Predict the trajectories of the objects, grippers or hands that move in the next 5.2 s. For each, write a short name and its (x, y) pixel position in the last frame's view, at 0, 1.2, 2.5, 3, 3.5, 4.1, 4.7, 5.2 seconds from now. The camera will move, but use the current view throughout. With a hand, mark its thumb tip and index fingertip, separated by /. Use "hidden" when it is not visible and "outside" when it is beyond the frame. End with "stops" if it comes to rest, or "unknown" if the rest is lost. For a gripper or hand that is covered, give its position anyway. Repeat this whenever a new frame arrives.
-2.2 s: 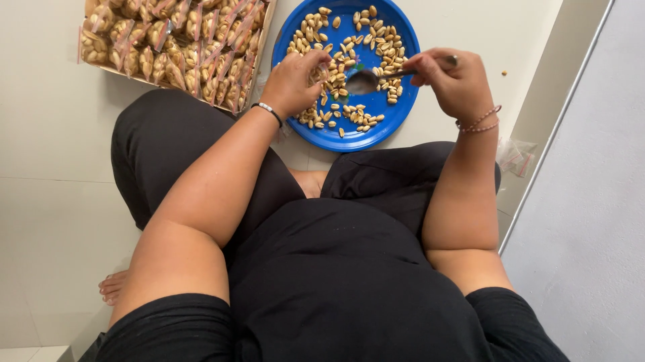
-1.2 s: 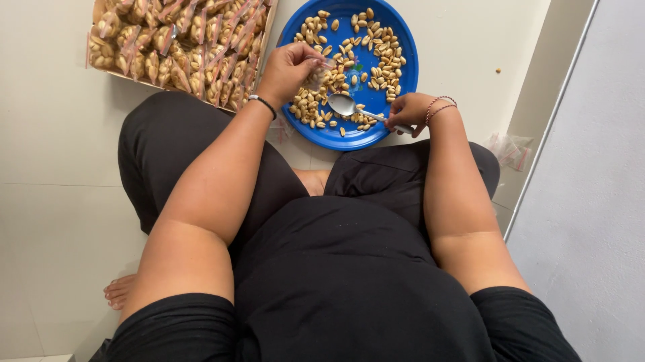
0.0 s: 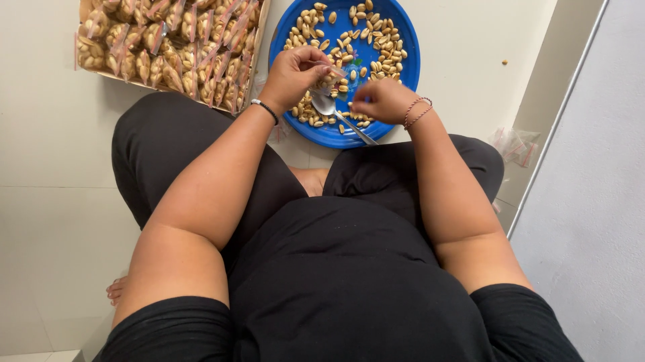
small clear zip bag: (329, 78) (334, 79) outside hidden hidden hidden hidden hidden
small clear zip bag: hidden hidden hidden hidden hidden hidden (266, 76) (318, 97)
left hand: (327, 70)/(328, 66) (328, 74)/(331, 71) outside unknown
right hand: (357, 112)/(359, 110) (341, 78)/(346, 78) (348, 58)/(348, 57) (345, 63)/(342, 61) (341, 70)/(340, 65) (347, 74)/(346, 70) (346, 71)/(346, 67) (326, 83)/(327, 84)

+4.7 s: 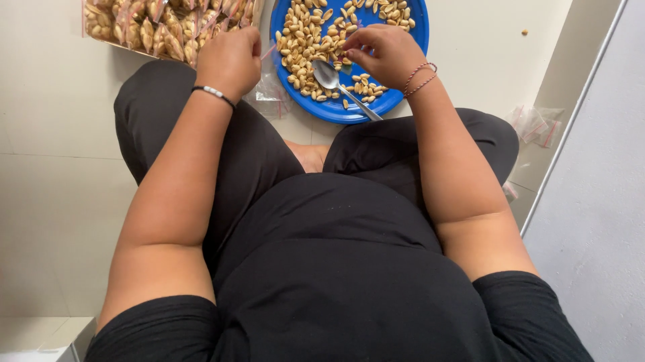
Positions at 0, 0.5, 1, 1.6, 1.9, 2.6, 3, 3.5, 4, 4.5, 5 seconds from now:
small clear zip bag: (264, 60) (316, 82) (332, 60) (336, 52) (334, 52) (332, 45) (329, 53) (330, 55) (318, 47) (326, 53) (310, 34)
left hand: (250, 56)/(254, 55) (308, 60)/(303, 55) (330, 52)/(331, 57) (329, 52)/(334, 56) (327, 53)/(335, 52) (326, 56)/(327, 40) (326, 59)/(324, 42) (319, 58)/(316, 56) (318, 58)/(325, 37) (337, 63)/(339, 29) (325, 49)/(321, 10)
right hand: (348, 52)/(348, 48) (324, 66)/(325, 67) (337, 47)/(343, 49) (338, 53)/(336, 55) (336, 58)/(337, 58) (333, 60)/(339, 52) (331, 63)/(341, 63) (344, 55)/(349, 53) (338, 58)/(328, 55) (345, 56)/(338, 50) (356, 110)/(366, 100)

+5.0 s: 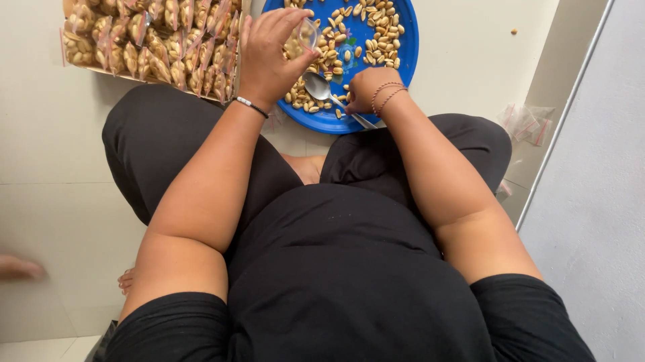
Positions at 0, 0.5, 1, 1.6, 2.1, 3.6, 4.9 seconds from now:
metal spoon: (340, 104) (379, 57) (435, 7) (362, 45) (395, 27) (371, 48) (404, 42)
small clear zip bag: (300, 39) (298, 37) (297, 35) (302, 42) (305, 43) (320, 55) (313, 46)
left hand: (315, 53)/(310, 15) (313, 54)/(304, 14) (309, 49)/(299, 12) (313, 54)/(306, 17) (312, 54)/(308, 21) (333, 68)/(324, 37) (317, 57)/(315, 18)
right hand: (349, 112)/(359, 102) (390, 71)/(384, 64) outside/(437, 10) (376, 21)/(364, 39) outside/(406, 17) (369, 38)/(378, 44) (426, 7)/(412, 33)

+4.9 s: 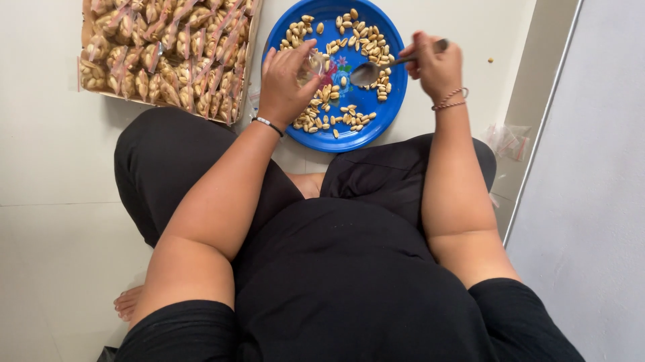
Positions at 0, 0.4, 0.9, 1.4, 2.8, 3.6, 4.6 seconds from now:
metal spoon: (397, 62) (358, 77) (389, 56) (359, 74) (359, 72) (369, 61) (387, 82)
left hand: (317, 77)/(316, 42) (313, 77)/(314, 40) (316, 83)/(317, 50) (321, 84)/(320, 53) (309, 76)/(309, 43) (310, 78)/(312, 47) (304, 57)/(308, 39)
right hand: (416, 32)/(404, 54) (376, 43)/(361, 71) (423, 34)/(396, 46) (364, 67)/(367, 69) (373, 46)/(365, 66) (393, 54)/(378, 57) (405, 63)/(406, 72)

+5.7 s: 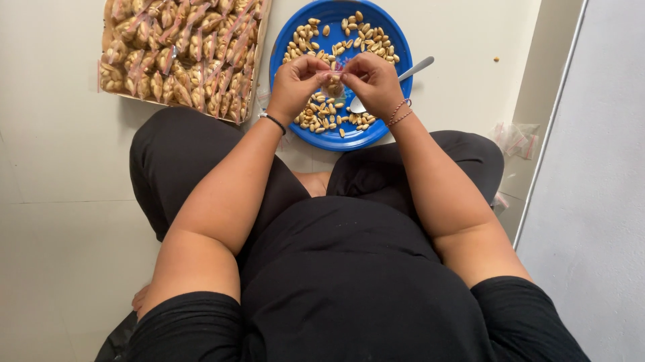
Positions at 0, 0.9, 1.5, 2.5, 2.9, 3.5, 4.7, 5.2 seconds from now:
small clear zip bag: (334, 82) (336, 85) (335, 70) (334, 71) (336, 74) (335, 72) (292, 39) hidden
left hand: (328, 76)/(327, 72) (332, 79)/(335, 78) (332, 80)/(334, 70) (330, 82)/(329, 68) (322, 71)/(327, 61) (328, 76)/(322, 78) (291, 48)/(287, 29) unknown
right hand: (341, 76)/(346, 78) (341, 77)/(345, 78) (338, 89)/(341, 79) (338, 84)/(341, 71) (351, 82)/(346, 71) (337, 80)/(338, 74) (342, 69)/(339, 54) (337, 79)/(334, 70)

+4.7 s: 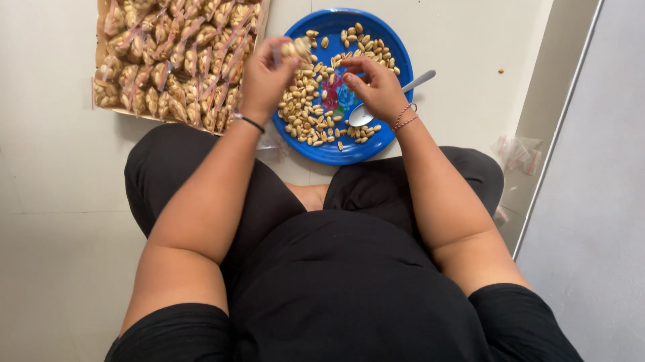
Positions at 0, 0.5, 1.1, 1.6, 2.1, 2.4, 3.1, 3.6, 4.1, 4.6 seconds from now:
small clear zip bag: hidden hidden hidden hidden (276, 138) (305, 109) (320, 91) (317, 101) (315, 107) (312, 95)
right hand: (345, 79)/(341, 64) (339, 89)/(336, 80) (288, 147)/(282, 145) (288, 162)/(278, 159) (285, 138)/(281, 136) (317, 91)/(310, 83) (330, 95)/(333, 96) (323, 99)/(324, 100) (324, 102)/(317, 99) (318, 100)/(316, 97)

